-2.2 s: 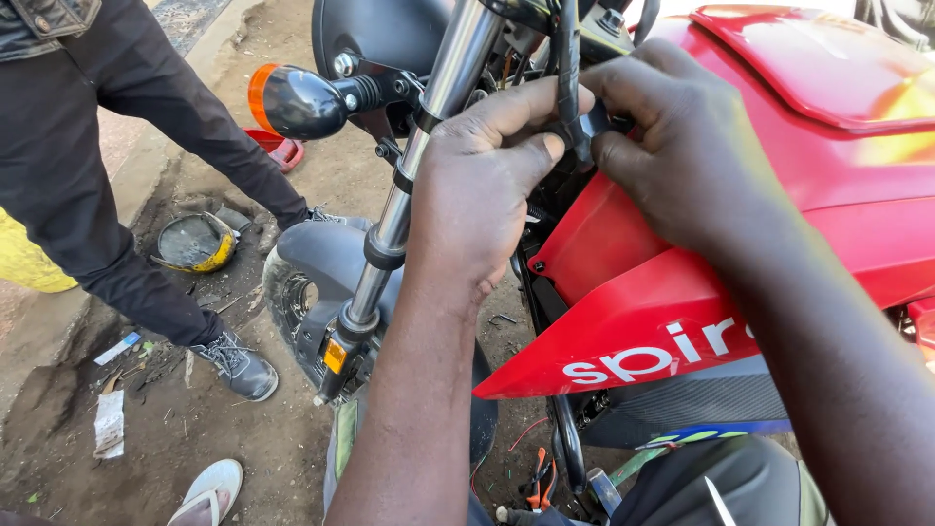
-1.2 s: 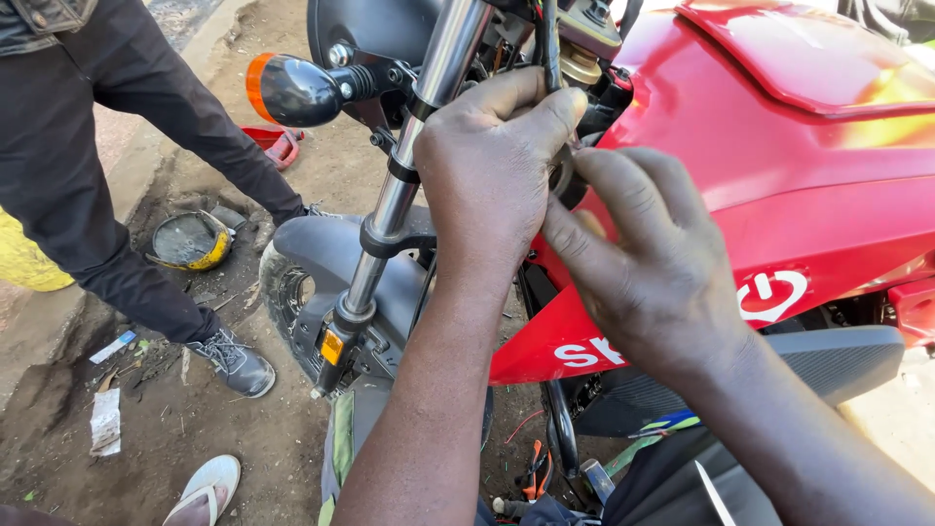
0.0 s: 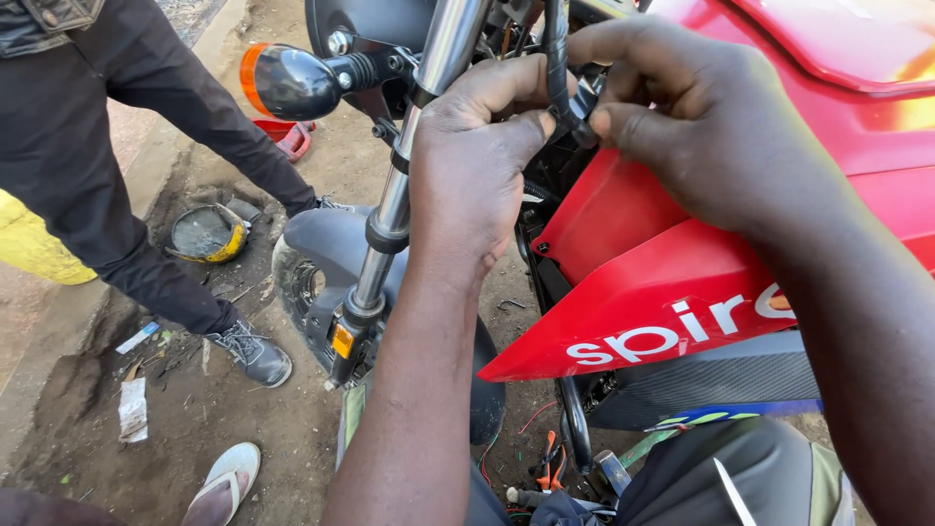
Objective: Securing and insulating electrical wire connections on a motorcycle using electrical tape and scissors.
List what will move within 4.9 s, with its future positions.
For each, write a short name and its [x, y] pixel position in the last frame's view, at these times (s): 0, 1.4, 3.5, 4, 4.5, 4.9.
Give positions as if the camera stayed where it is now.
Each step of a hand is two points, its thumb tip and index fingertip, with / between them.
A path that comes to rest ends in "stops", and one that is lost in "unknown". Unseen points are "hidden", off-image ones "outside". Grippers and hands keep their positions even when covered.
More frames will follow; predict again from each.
black electrical tape roll: [586, 96] [580, 140] [518, 181] [516, 183] [526, 171] [521, 171]
grey-handled scissors: [736, 497] [736, 497] [736, 497] [736, 497] [775, 403] [639, 280]
left hand: [553, 128]/[573, 77] [576, 151]/[560, 114] [546, 190]/[542, 142] [547, 196]/[540, 149] [534, 186]/[546, 142] [525, 183]/[542, 146]
right hand: [601, 123]/[572, 62] [613, 164]/[616, 129] unknown

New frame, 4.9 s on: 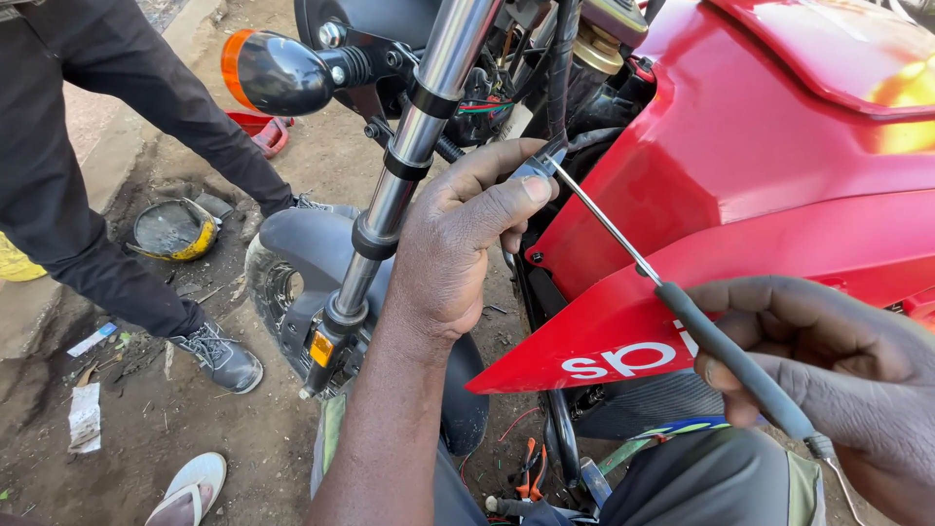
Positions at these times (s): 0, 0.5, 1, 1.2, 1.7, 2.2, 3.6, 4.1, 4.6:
black electrical tape roll: [529, 175] [526, 175] [528, 172] [529, 174] [503, 194] hidden hidden hidden hidden
grey-handled scissors: [672, 297] [634, 254] [650, 256] [644, 251] hidden hidden hidden hidden hidden
left hand: [535, 188]/[549, 150] [531, 187]/[544, 148] [534, 191]/[547, 143] [532, 191]/[550, 148] [504, 221]/[529, 178] [526, 268]/[543, 252] unknown
right hand: [732, 362]/[692, 299] [685, 313]/[666, 261] [661, 307]/[653, 264] [661, 304]/[651, 259] unknown

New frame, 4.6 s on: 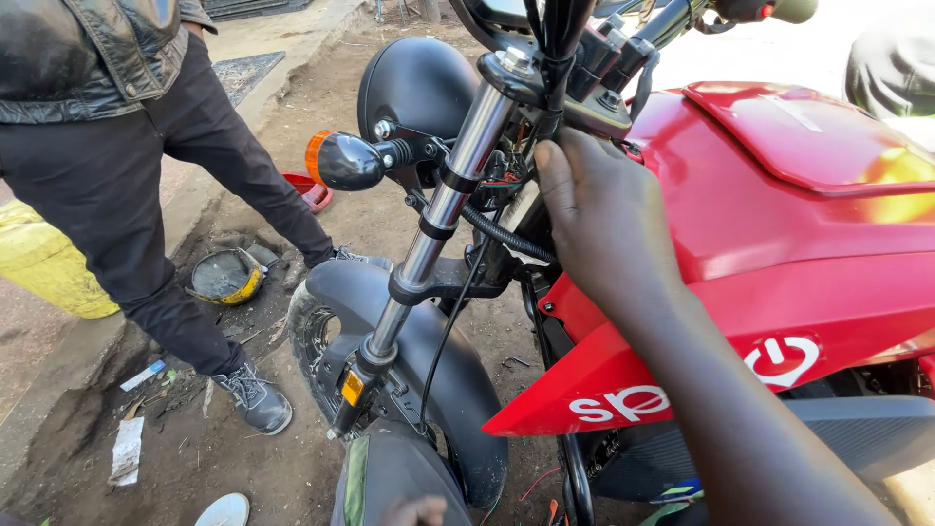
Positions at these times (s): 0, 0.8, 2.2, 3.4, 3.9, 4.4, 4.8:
black electrical tape roll: hidden [600, 389] [547, 481] [656, 162] [591, 141] [595, 133] [595, 150]
left hand: [443, 499]/[430, 501] [548, 422]/[542, 342] [524, 454]/[527, 464] [562, 142]/[561, 113] [547, 163]/[549, 113] [549, 152]/[556, 118] [551, 151]/[558, 119]
right hand: [543, 149]/[565, 184] [613, 368]/[573, 346] [546, 445]/[543, 454] [641, 190]/[662, 161] [571, 152]/[606, 129] [580, 156]/[633, 108] [583, 183]/[641, 135]

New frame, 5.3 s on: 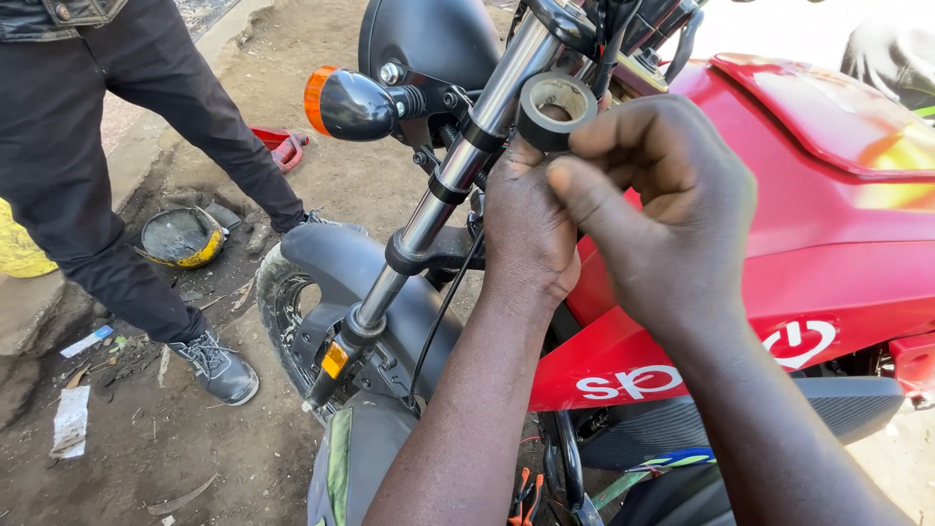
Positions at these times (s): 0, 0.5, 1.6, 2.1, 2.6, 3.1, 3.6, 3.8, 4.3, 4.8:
black electrical tape roll: [555, 111] [562, 116] [561, 108] [571, 96] [568, 98] [581, 85] [613, 107] [611, 108] [657, 107] [584, 103]
left hand: [598, 132]/[591, 100] [588, 124]/[572, 99] [556, 114]/[574, 98] [548, 91]/[548, 90] [569, 111]/[546, 93] [598, 141]/[553, 78] [588, 121]/[575, 67] [581, 121]/[578, 75] [594, 128]/[593, 77] [590, 142]/[586, 142]
right hand: [556, 162]/[585, 144] [595, 118]/[587, 89] [613, 109]/[632, 127] [595, 121]/[620, 121] [605, 137]/[610, 123] [648, 125]/[639, 105] [626, 127]/[629, 99] [622, 127]/[633, 104] [677, 138]/[685, 97] [614, 134]/[584, 83]

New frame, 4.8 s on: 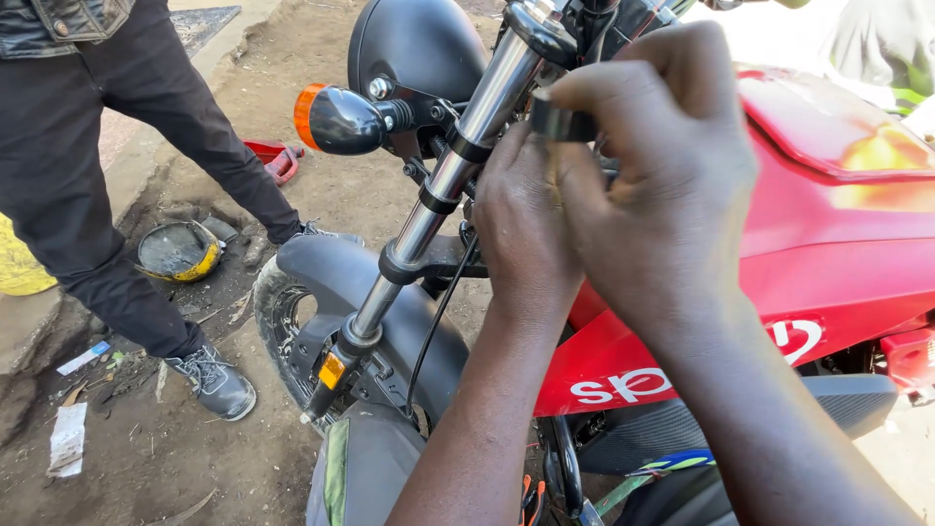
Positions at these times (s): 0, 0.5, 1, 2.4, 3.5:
black electrical tape roll: [562, 117] [546, 106] [550, 109] hidden hidden
left hand: [573, 152]/[569, 152] [574, 132]/[574, 96] [576, 124]/[502, 90] [555, 130]/[563, 80] [588, 141]/[560, 85]
right hand: [593, 145]/[561, 98] [575, 118]/[613, 99] [584, 130]/[575, 104] [600, 116]/[621, 139] [616, 170]/[581, 140]

